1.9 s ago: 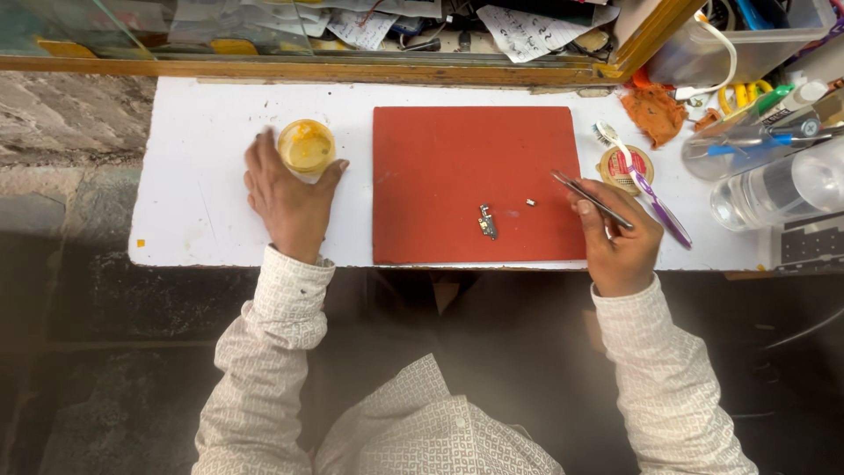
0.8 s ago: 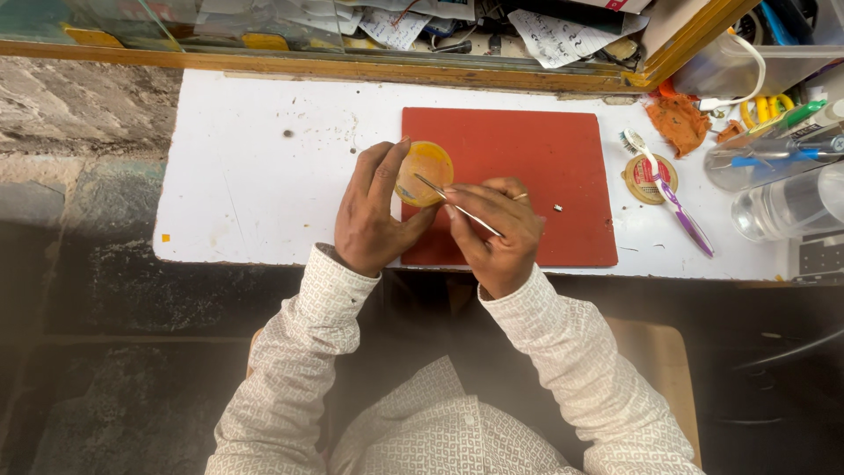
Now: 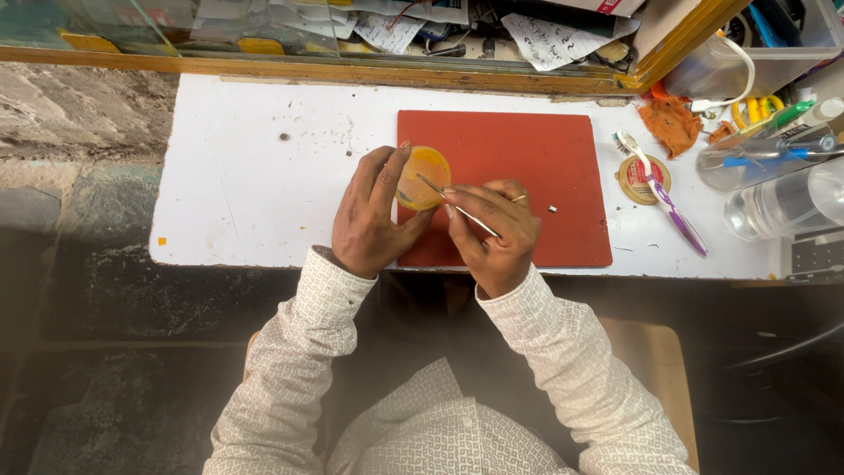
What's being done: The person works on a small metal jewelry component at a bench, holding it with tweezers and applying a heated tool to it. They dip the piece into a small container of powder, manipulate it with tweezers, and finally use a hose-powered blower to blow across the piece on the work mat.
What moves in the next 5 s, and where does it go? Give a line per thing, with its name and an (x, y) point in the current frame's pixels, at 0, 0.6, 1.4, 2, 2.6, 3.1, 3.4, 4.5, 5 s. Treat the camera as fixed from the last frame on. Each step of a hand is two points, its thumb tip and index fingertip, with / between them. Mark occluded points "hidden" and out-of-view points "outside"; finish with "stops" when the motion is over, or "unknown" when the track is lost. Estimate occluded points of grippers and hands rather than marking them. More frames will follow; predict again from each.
small round tub of yellow paste: (421, 178) (416, 173) (425, 182) (425, 181) (425, 181) (427, 182) (417, 173) (428, 184) (368, 157)
curved metal tweezers: (459, 207) (522, 199) (463, 216) (460, 214) (466, 216) (464, 214) (528, 213) (467, 219) (542, 219)
left hand: (430, 208)/(405, 143) (425, 203)/(398, 139) (431, 212)/(411, 146) (430, 214)/(413, 147) (429, 212)/(409, 146) (431, 211)/(413, 145) (426, 203)/(399, 138) (435, 214)/(413, 147) (395, 180)/(342, 127)
right hand: (450, 203)/(449, 190) (522, 207)/(526, 189) (457, 216)/(457, 200) (453, 215)/(452, 200) (458, 218)/(461, 203) (456, 212)/(456, 199) (513, 218)/(522, 199) (458, 216)/(458, 203) (531, 221)/(540, 206)

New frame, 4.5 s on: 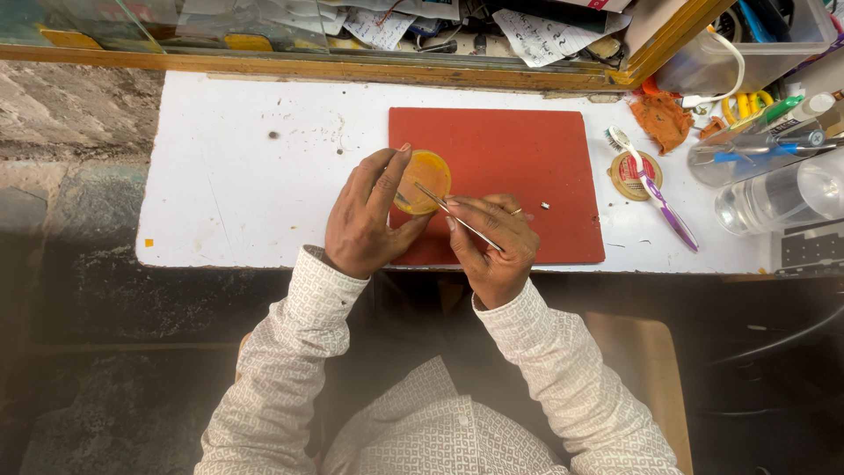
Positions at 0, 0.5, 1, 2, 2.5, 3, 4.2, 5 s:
small round tub of yellow paste: (421, 182) (359, 155) (350, 157) stops
curved metal tweezers: (460, 218) (535, 216) (553, 246) (510, 240) (510, 240) (514, 240) (552, 225) (550, 222)
small dark circuit board piece: (502, 224) (502, 224) (502, 224) (476, 214) stops
left hand: (428, 213)/(405, 145) (387, 179)/(332, 126) (505, 255)/(482, 226) (460, 211)/(458, 224) (465, 213)/(463, 226) stops
right hand: (451, 214)/(451, 202) (525, 219)/(533, 203) (547, 248)/(553, 234) (516, 257)/(525, 248) (513, 257)/(520, 247) (526, 255)/(535, 243) (552, 228)/(556, 214) (550, 225)/(554, 211)

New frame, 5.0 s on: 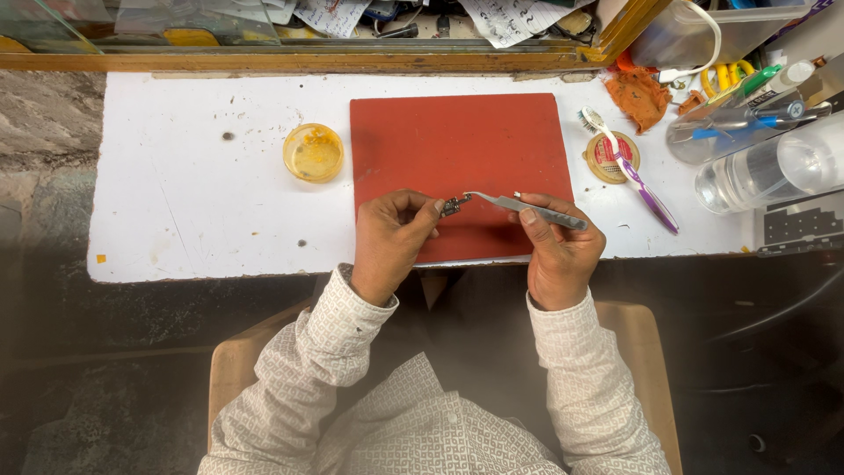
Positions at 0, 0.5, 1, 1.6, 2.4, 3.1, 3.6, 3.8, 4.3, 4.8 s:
small round tub of yellow paste: (313, 153) (313, 153) (313, 153) (313, 153) (322, 150) (369, 170) (363, 165) (324, 156) (308, 158) (308, 158)
curved metal tweezers: (527, 210) (527, 212) (525, 212) (547, 201) (531, 208) (415, 181) (433, 184) (473, 187) (526, 218) (496, 207)
left hand: (439, 204)/(441, 212) (440, 203)/(442, 211) (442, 204)/(442, 212) (441, 217)/(435, 206) (357, 173)/(280, 115) (383, 192)/(345, 147) (378, 187)/(336, 139) (361, 175)/(292, 131) (357, 179)/(315, 144) (461, 250)/(447, 214)
right hand: (527, 212)/(532, 198) (524, 216)/(528, 202) (521, 216)/(527, 200) (548, 206)/(556, 191) (526, 213)/(537, 198) (404, 180)/(405, 165) (425, 186)/(428, 170) (471, 193)/(481, 176) (528, 224)/(543, 214) (504, 217)/(506, 206)

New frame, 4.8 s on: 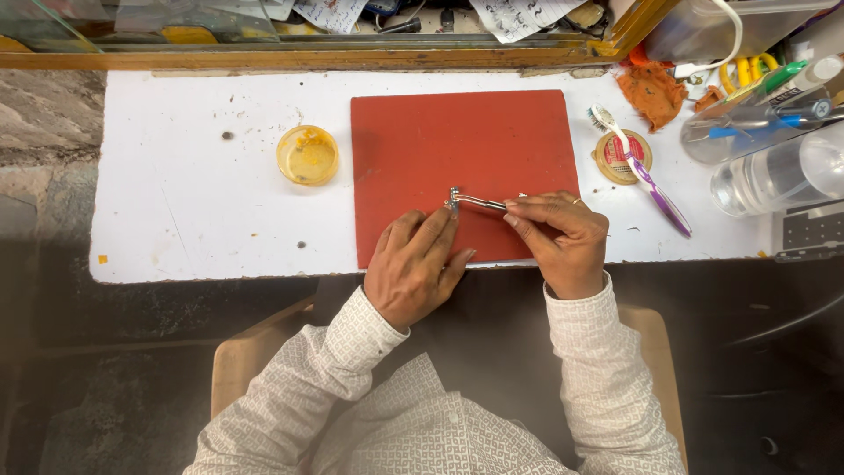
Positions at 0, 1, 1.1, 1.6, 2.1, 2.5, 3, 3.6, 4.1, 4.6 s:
right hand: (509, 216)/(511, 205) (512, 213)/(513, 205) (510, 212)/(512, 203) (510, 216)/(511, 206) (507, 216)/(507, 208) (512, 217)/(513, 212) (512, 218)/(511, 215) (511, 218)/(510, 215) (508, 213)/(508, 207) (525, 208)/(529, 203)

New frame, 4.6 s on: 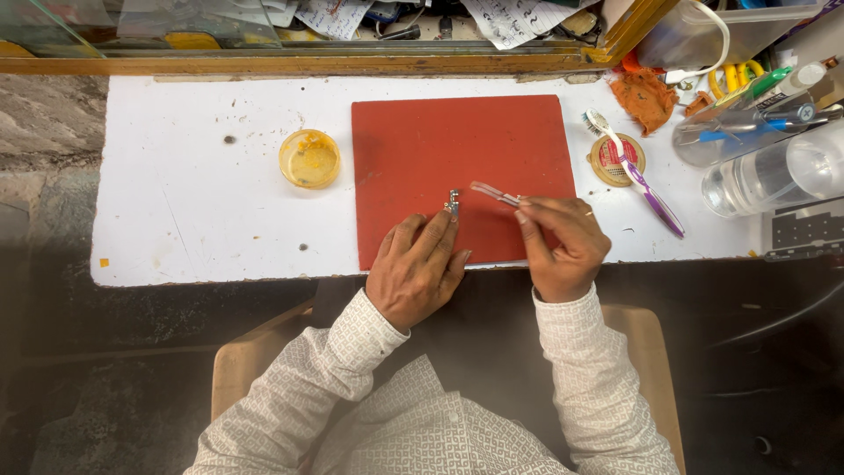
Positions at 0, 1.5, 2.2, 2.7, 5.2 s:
curved metal tweezers: (510, 199) (566, 214) (566, 210) (676, 215) hidden
small dark circuit board piece: (452, 205) (460, 207) (472, 212) (471, 220) (471, 220)
left hand: (462, 250)/(450, 217) (465, 256)/(458, 220) (474, 268)/(465, 225) (451, 247)/(441, 220) (425, 213)/(420, 219)
right hand: (522, 210)/(526, 205) (572, 223)/(574, 208) (568, 221)/(576, 196) (662, 225)/(675, 198) outside

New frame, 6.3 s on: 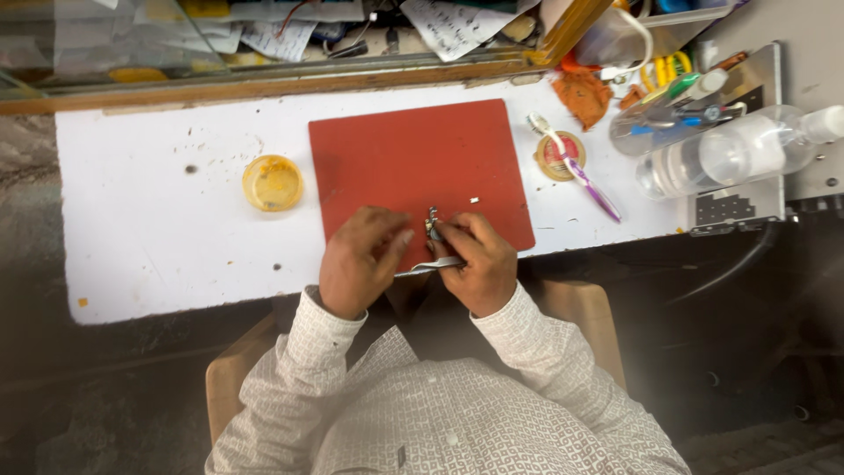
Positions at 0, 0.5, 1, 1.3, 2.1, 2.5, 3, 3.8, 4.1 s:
curved metal tweezers: (435, 264) hidden hidden hidden hidden hidden (447, 291) (451, 270) (459, 260)
round metal weight: hidden outside outside outside hidden hidden (436, 245) stops
left hand: (408, 234)/(404, 222) (417, 252)/(422, 228) (414, 249)/(415, 224) (412, 252)/(413, 227) (416, 250)/(415, 227) (414, 250)/(414, 227) (408, 246)/(408, 224) (426, 262)/(411, 225) (431, 267)/(413, 222)
right hand: (435, 240)/(440, 224) (623, 163)/(631, 144) outside outside (806, 131)/(836, 117) (711, 212)/(736, 196) (436, 265)/(433, 239) (444, 245)/(442, 233) (454, 231)/(454, 215)

